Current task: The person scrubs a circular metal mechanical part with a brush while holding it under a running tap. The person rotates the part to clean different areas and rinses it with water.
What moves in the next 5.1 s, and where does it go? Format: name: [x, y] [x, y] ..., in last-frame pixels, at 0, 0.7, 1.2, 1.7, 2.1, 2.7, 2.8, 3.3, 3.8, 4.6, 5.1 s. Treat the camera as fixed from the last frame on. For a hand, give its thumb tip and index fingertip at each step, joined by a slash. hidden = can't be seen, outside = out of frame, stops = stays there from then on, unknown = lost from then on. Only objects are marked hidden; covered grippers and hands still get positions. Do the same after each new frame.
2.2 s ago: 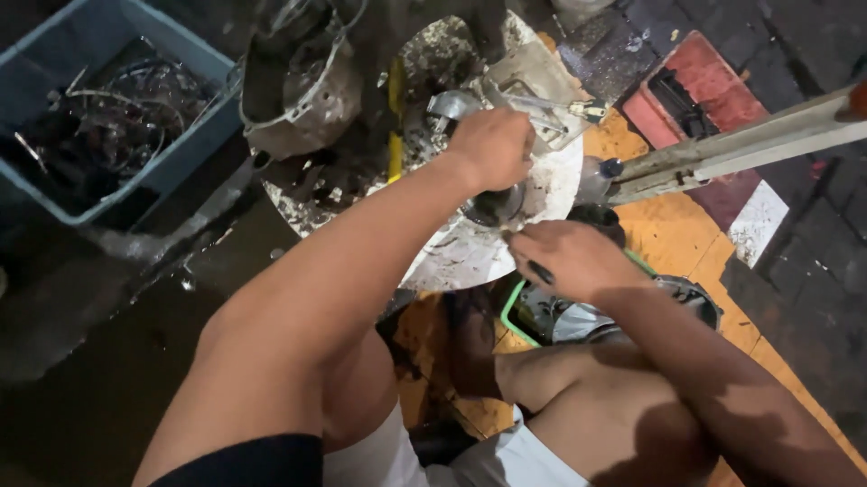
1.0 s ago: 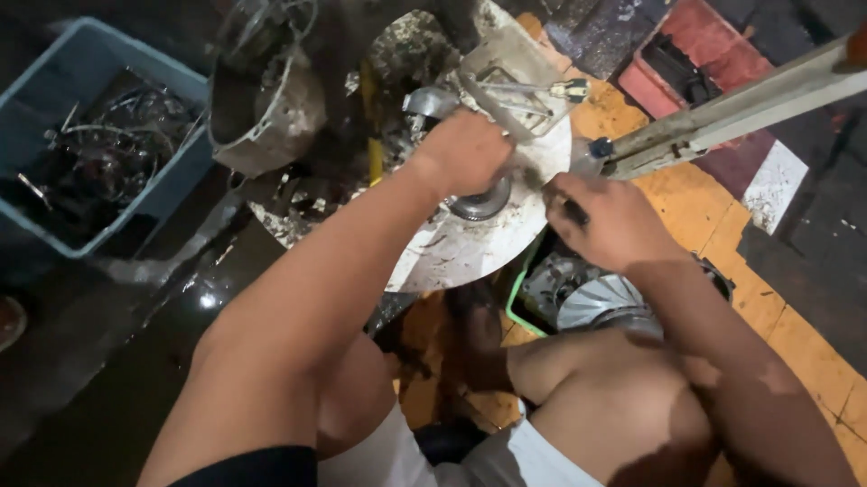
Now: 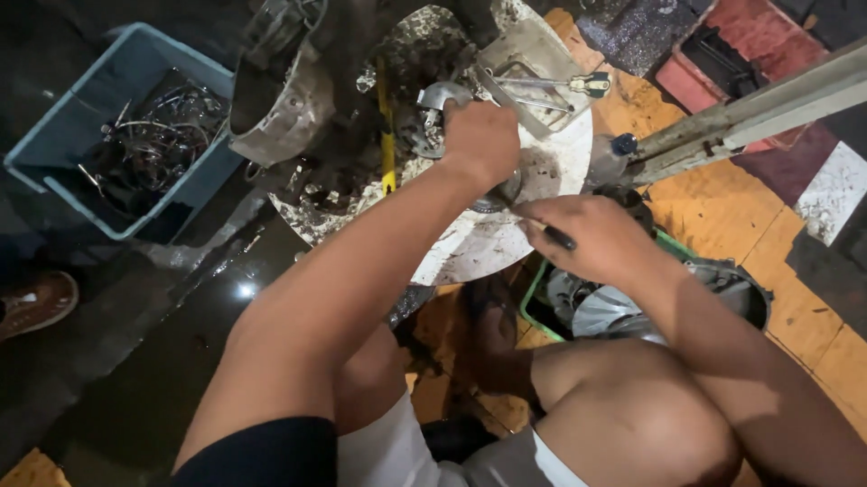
black-handled brush: [531, 222] [525, 216] [517, 226] [505, 232] [522, 212] [529, 211] [531, 211] [527, 217] [512, 223] [532, 215] [553, 227]
right hand: [524, 223]/[514, 216] [522, 223]/[529, 220] [513, 240]/[533, 242] [503, 243]/[517, 239] [516, 223]/[525, 216] [520, 218]/[542, 223] [525, 221]/[549, 223] [523, 223]/[540, 228] [507, 235]/[521, 238] [531, 233]/[531, 220] [549, 241]/[551, 224]

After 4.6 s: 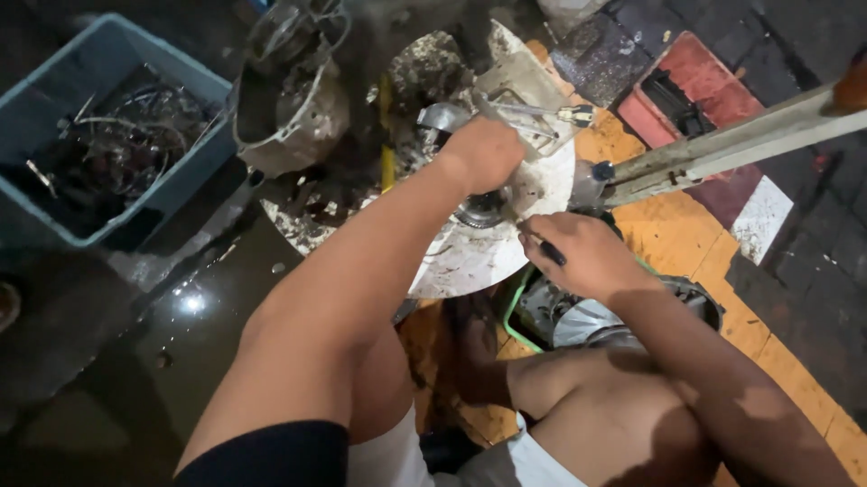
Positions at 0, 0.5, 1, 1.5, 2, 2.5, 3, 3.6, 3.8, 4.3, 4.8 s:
black-handled brush: [531, 233] [553, 244] [501, 252] [507, 251] [529, 243] [519, 239] [522, 241] [518, 248] [525, 246] [521, 259] [522, 257]
left hand: [504, 156]/[494, 167] [503, 149]/[499, 160] [509, 166]/[497, 166] [512, 176]/[502, 175] [519, 170]/[506, 169] [518, 178]/[509, 173] [521, 180]/[510, 176] [513, 176]/[499, 177] [509, 175]/[500, 180] [512, 164]/[498, 172] [511, 167]/[503, 172]
right hand: [530, 249]/[530, 237] [549, 257]/[551, 241] [502, 266]/[512, 265] [509, 267]/[521, 267] [526, 256]/[543, 259] [515, 249]/[532, 254] [522, 249]/[532, 252] [518, 264]/[527, 263] [517, 257]/[531, 254] [532, 275]/[508, 254] [528, 277]/[515, 257]

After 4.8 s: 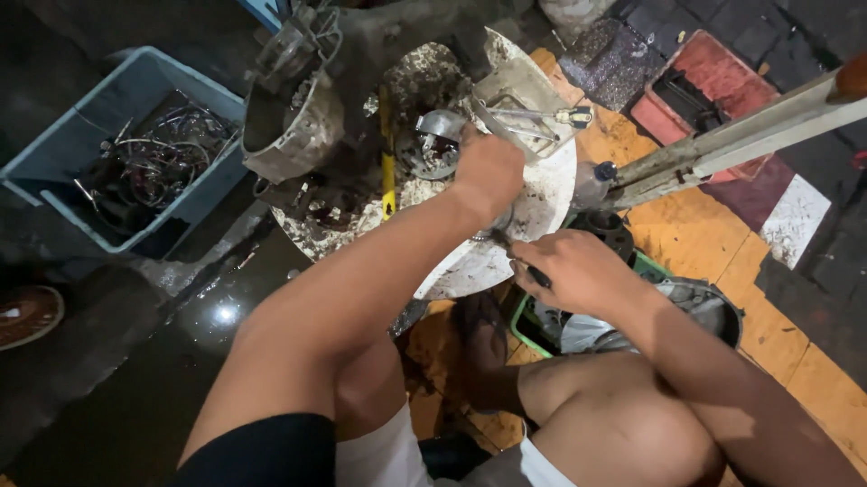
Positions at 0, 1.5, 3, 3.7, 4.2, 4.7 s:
black-handled brush: [516, 256] [484, 244] [525, 264] [491, 254] [490, 250] [504, 247]
left hand: [510, 168]/[503, 174] [505, 178]/[500, 177] [509, 176]/[499, 173] [500, 176]/[505, 182] [504, 177]/[504, 181] [502, 186]/[498, 180]
right hand: [522, 275]/[510, 255] [482, 266]/[493, 260] [527, 276]/[515, 251] [492, 277]/[503, 269] [481, 272]/[494, 263] [501, 265]/[505, 255]

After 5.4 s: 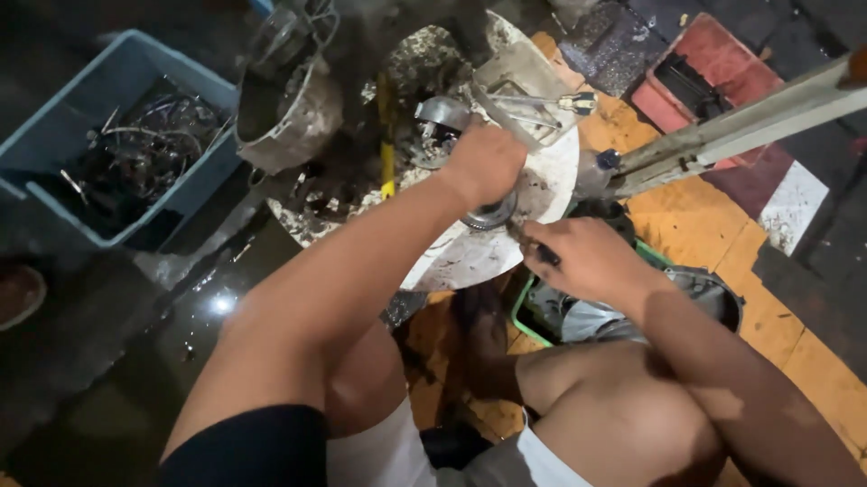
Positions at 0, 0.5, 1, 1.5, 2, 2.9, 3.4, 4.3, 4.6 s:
black-handled brush: [530, 241] [532, 246] [508, 229] [500, 228] [488, 225] [497, 217] [539, 207] [546, 150] [522, 136]
right hand: [533, 260]/[520, 232] [537, 268]/[526, 240] [505, 248]/[511, 241] [495, 237]/[506, 237] [478, 250]/[488, 243] [487, 234]/[485, 222] [525, 217]/[521, 217] [532, 147]/[527, 149] [518, 138]/[510, 137]

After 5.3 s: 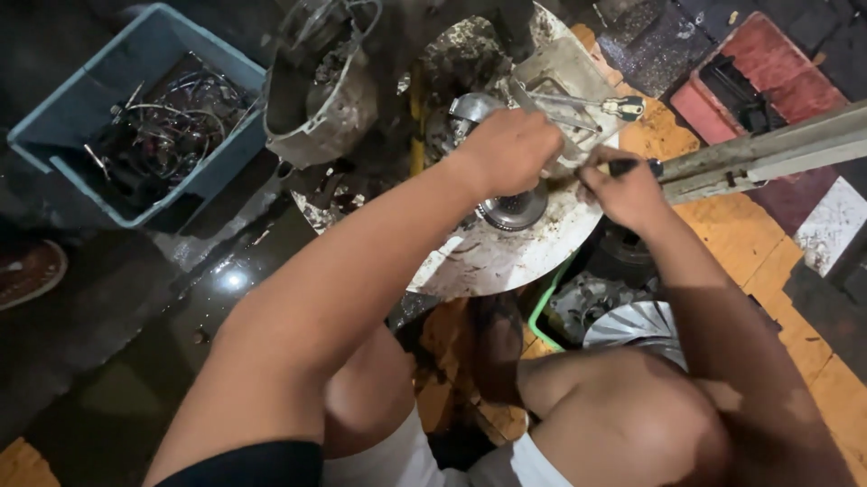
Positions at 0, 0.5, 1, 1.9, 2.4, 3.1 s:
black-handled brush: [596, 169] [509, 231] [592, 235] [581, 248] [543, 234] [559, 247]
right hand: [579, 173]/[582, 181] [509, 244]/[514, 231] [584, 240]/[582, 236] [574, 257]/[564, 245] [540, 252]/[544, 245] [555, 264]/[574, 268]

